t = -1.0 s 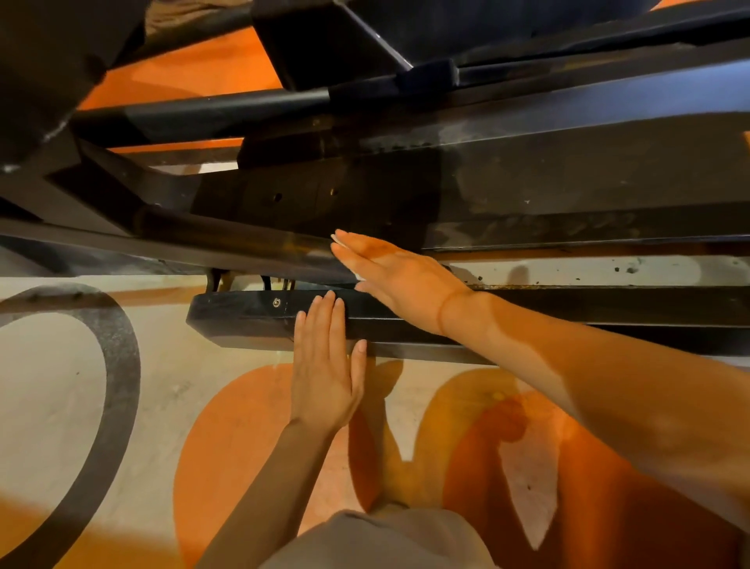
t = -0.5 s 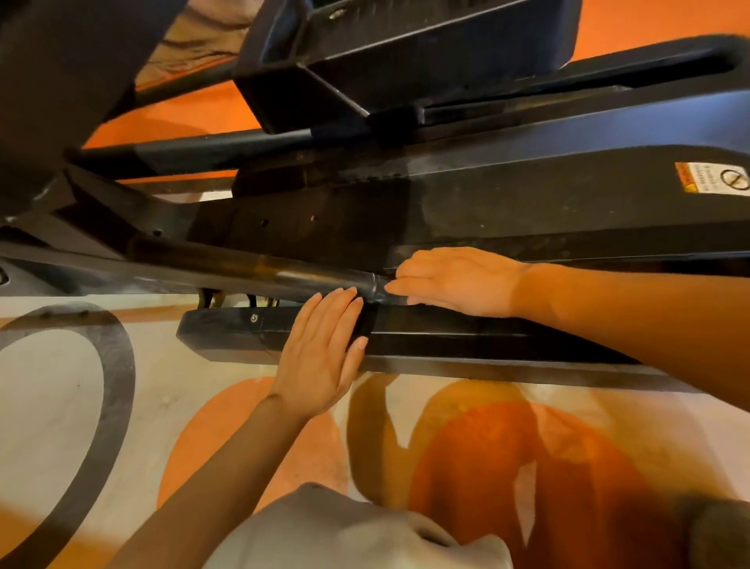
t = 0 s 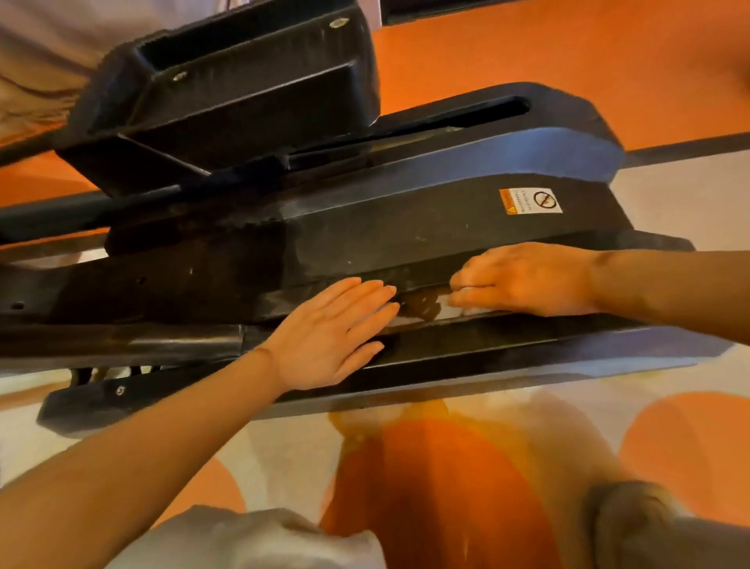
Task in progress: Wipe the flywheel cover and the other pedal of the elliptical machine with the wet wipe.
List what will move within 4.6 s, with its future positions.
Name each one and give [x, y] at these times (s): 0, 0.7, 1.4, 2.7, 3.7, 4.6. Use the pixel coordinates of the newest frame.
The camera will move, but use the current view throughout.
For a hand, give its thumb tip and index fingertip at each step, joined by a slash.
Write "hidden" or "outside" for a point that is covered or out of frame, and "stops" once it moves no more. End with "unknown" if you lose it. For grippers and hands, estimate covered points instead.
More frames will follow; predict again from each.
white wet wipe: hidden [647, 252] [620, 211] [647, 288] [709, 289] [720, 252]
left hand: [380, 339]/[391, 302] [601, 285]/[600, 245] [605, 280]/[587, 242] [618, 298]/[599, 249] [613, 299]/[595, 249] [614, 298]/[590, 251]
right hand: [496, 318]/[452, 310] [678, 280]/[646, 253] [628, 251]/[610, 212] [648, 323]/[634, 284] [719, 315]/[702, 284] [706, 274]/[700, 248]

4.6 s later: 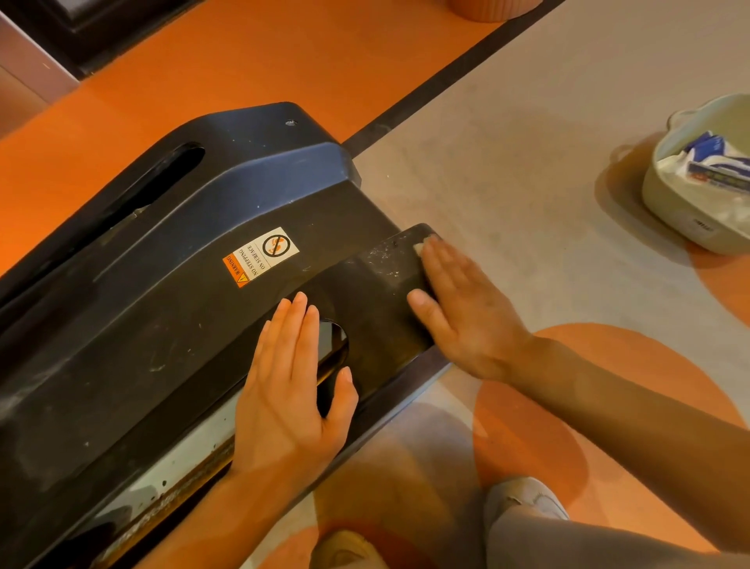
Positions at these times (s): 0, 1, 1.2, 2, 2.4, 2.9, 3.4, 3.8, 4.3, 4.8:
white wet wipe: [422, 250] [329, 273] [352, 265] [430, 235] [383, 338] [354, 248] [362, 312] [381, 327] [414, 231] hidden
left hand: [343, 363]/[311, 309] [342, 368]/[312, 309] [340, 366]/[312, 307] [340, 365]/[310, 309] [337, 366]/[312, 308] [335, 366]/[311, 308] [319, 332]/[315, 305] [316, 337]/[313, 330] [319, 261]/[304, 252] unknown
right hand: [408, 294]/[417, 242] [352, 316]/[331, 261] [407, 260]/[410, 219] [415, 265]/[426, 222] [403, 378]/[375, 326] [362, 274]/[357, 234] [390, 338]/[360, 303] [429, 362]/[384, 329] [446, 265]/[421, 228] unknown

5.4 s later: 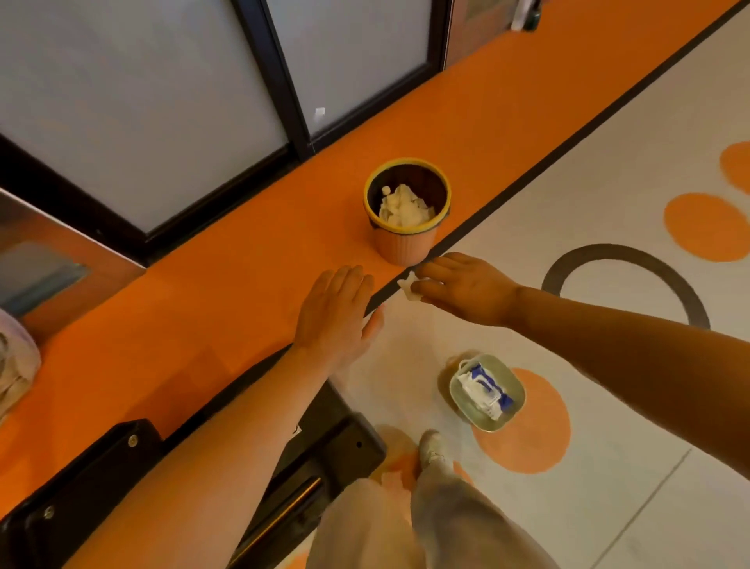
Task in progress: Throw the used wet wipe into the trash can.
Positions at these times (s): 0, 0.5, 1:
white wet wipe: [410, 285] [425, 176] [381, 78]
left hand: [379, 305]/[362, 281] [413, 200]/[393, 194] [368, 93]/[356, 103]
right hand: [434, 301]/[419, 284] [444, 200]/[436, 184] [388, 80]/[391, 85]

